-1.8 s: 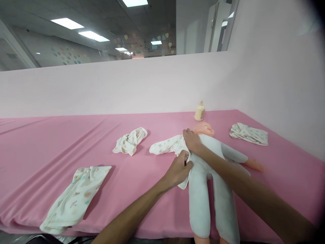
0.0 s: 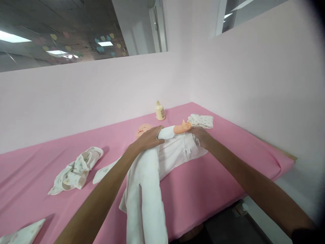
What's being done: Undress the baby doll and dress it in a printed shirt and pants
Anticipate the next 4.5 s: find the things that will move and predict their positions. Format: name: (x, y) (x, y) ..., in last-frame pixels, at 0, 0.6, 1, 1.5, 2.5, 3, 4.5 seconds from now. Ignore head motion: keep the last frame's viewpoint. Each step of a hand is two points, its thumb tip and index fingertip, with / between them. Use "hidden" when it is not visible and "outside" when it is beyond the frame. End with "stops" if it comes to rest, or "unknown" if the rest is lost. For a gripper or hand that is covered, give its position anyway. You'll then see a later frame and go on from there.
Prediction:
baby doll with white cloth body: (147, 166) (144, 166) (145, 167) (144, 170) (152, 170) (155, 175) (155, 168)
white printed long-sleeve shirt: (174, 151) (170, 160) (167, 163) (167, 164) hidden hidden (175, 150)
left hand: (163, 141)/(165, 134) (161, 141)/(161, 135) (161, 142)/(162, 136) (162, 143)/(163, 136) (181, 150)/(179, 140) (187, 143)/(183, 141) (168, 146)/(168, 144)
right hand: (184, 129)/(187, 133) (171, 152)/(168, 149) (171, 162)/(171, 163) (170, 156)/(175, 154) unknown

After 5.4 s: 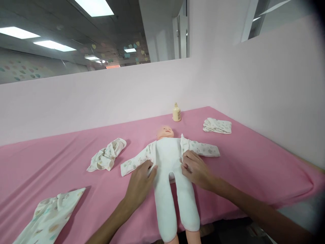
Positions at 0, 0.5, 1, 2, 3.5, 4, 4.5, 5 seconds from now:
white printed long-sleeve shirt: (184, 148) (159, 161) (156, 160) (154, 156) (152, 155) (153, 155) (171, 144) (170, 145)
left hand: (155, 166)/(149, 176) (157, 140)/(153, 149) (157, 138)/(153, 141) (159, 139)/(158, 143) (157, 137)/(155, 141) (158, 137)/(160, 142) (161, 137)/(164, 140) (163, 138)/(166, 140)
right hand: (185, 165)/(190, 170) (181, 140)/(183, 141) unknown

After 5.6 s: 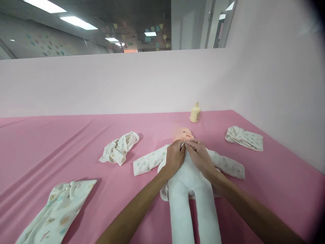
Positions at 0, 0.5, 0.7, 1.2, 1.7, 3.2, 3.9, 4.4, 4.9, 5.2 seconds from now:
right hand: (187, 144)/(188, 152) (187, 145)/(185, 151) (188, 144)/(184, 147) (192, 146)/(195, 150) (193, 144)/(197, 148) (191, 144)/(194, 150) (190, 144)/(192, 150) (190, 145)/(189, 151) (189, 146)/(184, 149) (188, 147)/(183, 143)

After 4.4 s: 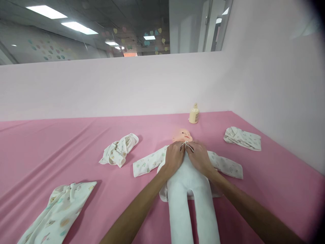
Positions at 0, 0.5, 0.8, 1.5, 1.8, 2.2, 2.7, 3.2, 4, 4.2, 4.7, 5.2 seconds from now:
left hand: (183, 145)/(185, 151) (182, 145)/(183, 153) (182, 144)/(184, 152) (182, 145)/(184, 151) (183, 146)/(180, 151) (182, 143)/(178, 148) (183, 144)/(182, 149) (182, 143)/(182, 148) (176, 156)/(177, 156) (175, 156)/(175, 159) (171, 155)/(175, 153) (178, 158)/(182, 159)
right hand: (189, 146)/(187, 152) (188, 147)/(183, 149) (187, 148)/(181, 144) (187, 146)/(181, 143) (188, 149)/(181, 142) (188, 150)/(180, 143) (188, 150)/(182, 142) (187, 152)/(181, 148) (199, 159)/(200, 167) (198, 160)/(205, 167) (199, 162)/(204, 169) (199, 162)/(201, 170)

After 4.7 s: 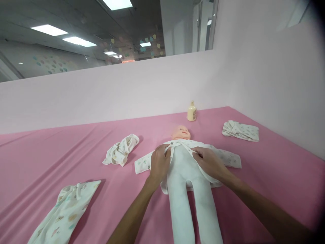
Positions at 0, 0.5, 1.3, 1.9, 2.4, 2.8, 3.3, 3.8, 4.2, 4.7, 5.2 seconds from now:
left hand: (169, 149)/(172, 147) (175, 151)/(179, 152) (182, 154)/(186, 158) (181, 155)/(183, 163) (181, 153)/(182, 162) (181, 152)/(182, 161) (182, 153)/(184, 161) (182, 150)/(181, 158) (181, 150)/(178, 158) (182, 150)/(182, 157) (182, 157)/(180, 160)
right hand: (195, 154)/(200, 160) (195, 153)/(197, 160) (192, 153)/(193, 161) (189, 158)/(183, 155) (187, 159)/(181, 149) (188, 159)/(183, 147) (189, 160)/(181, 149) (189, 163)/(179, 152) (190, 165)/(182, 151) (189, 163)/(183, 148) (190, 164)/(189, 149)

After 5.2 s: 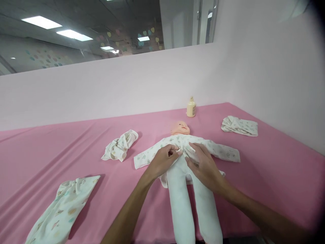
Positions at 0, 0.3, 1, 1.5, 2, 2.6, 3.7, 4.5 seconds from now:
left hand: (181, 151)/(179, 154) (174, 160)/(169, 165) (179, 155)/(178, 161) (181, 156)/(178, 167) (181, 158)/(178, 166) (181, 157)/(178, 165) (184, 160)/(183, 166) (186, 161)/(183, 167)
right hand: (189, 158)/(188, 143) (195, 163)/(191, 161) (199, 159)/(200, 165) (202, 162)/(201, 164) (209, 160)/(206, 161) (203, 158)/(201, 159) (196, 145)/(208, 152) (207, 166)/(208, 173)

